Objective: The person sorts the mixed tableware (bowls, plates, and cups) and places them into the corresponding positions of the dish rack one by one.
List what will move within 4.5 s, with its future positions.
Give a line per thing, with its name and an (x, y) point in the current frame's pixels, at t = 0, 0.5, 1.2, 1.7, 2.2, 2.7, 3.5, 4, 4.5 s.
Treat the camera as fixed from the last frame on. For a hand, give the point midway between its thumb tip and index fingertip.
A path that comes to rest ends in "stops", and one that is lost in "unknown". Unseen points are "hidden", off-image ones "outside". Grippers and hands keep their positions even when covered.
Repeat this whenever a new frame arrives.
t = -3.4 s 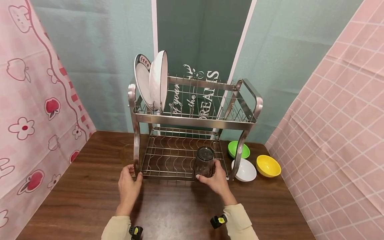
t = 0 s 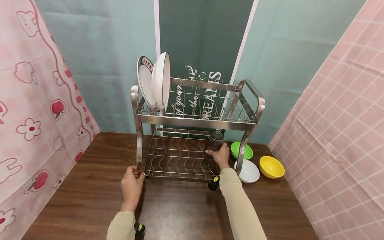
left hand: (141, 173) (140, 173) (140, 173) (141, 174) (136, 174) (133, 175) (127, 168) (127, 166) (129, 162)
right hand: (219, 148) (221, 147) (222, 147) (223, 146) (222, 150) (216, 157) (209, 165) (203, 169) (195, 170)

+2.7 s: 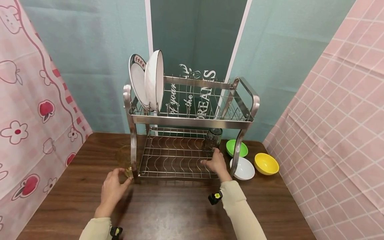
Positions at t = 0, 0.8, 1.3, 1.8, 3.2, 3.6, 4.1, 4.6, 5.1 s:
amber glass cup: (125, 160) (125, 160) (125, 160) (125, 160) (125, 161) (124, 162) (120, 167) (120, 171) (122, 174)
left hand: (127, 176) (121, 170) (121, 167) (123, 164) (126, 161) (125, 161) (118, 165) (116, 172) (116, 176)
right hand: (212, 155) (205, 164) (199, 168) (191, 170) (166, 175) (165, 175) (167, 174) (171, 175) (176, 175)

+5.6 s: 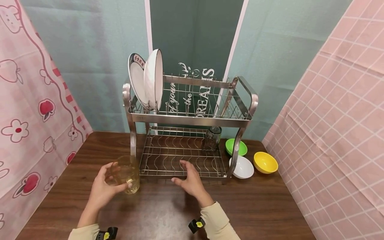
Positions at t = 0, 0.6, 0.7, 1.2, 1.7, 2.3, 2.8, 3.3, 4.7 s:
amber glass cup: (127, 174) (142, 172) (145, 171) (155, 167) (162, 166) (171, 165) (175, 165) (174, 165) (169, 172)
left hand: (124, 175) (140, 173) (143, 173) (154, 167) (160, 164) (169, 165) (175, 166) (173, 166) (165, 174)

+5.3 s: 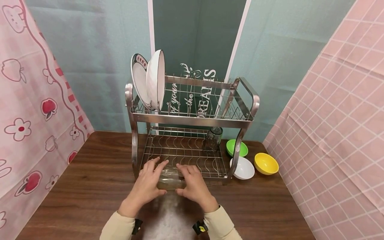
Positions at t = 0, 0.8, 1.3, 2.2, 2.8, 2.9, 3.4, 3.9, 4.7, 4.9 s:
amber glass cup: (170, 177) (170, 183) (170, 181) (176, 175) (179, 175) (179, 174) (180, 175) (181, 175) (187, 165) (188, 164)
left hand: (170, 179) (169, 185) (168, 184) (172, 182) (177, 181) (178, 182) (179, 181) (179, 182) (159, 171) (153, 169)
right hand: (180, 179) (177, 184) (177, 181) (190, 168) (193, 165) (193, 165) (191, 167) (192, 167) (197, 159) (196, 158)

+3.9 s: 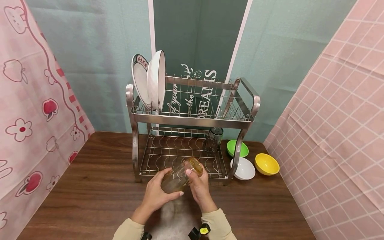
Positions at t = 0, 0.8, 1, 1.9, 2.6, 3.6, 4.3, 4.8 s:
amber glass cup: (181, 175) (188, 165) (189, 164) (194, 157) (197, 155) (194, 140) stops
left hand: (180, 182) (159, 171) (154, 170) (139, 160) (139, 163) stops
right hand: (192, 168) (197, 160) (197, 158) (200, 151) (202, 148) (200, 132) (202, 127) (197, 131)

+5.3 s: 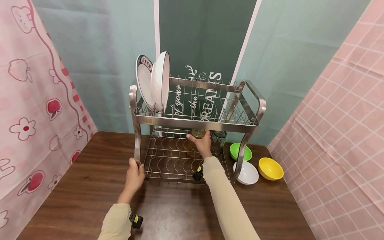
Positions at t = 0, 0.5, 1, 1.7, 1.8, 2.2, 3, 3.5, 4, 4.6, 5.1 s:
right hand: (199, 132) (201, 131) (203, 136) (203, 146) (203, 148) (202, 158) (207, 166) (213, 175) (220, 182) (232, 188) (239, 190)

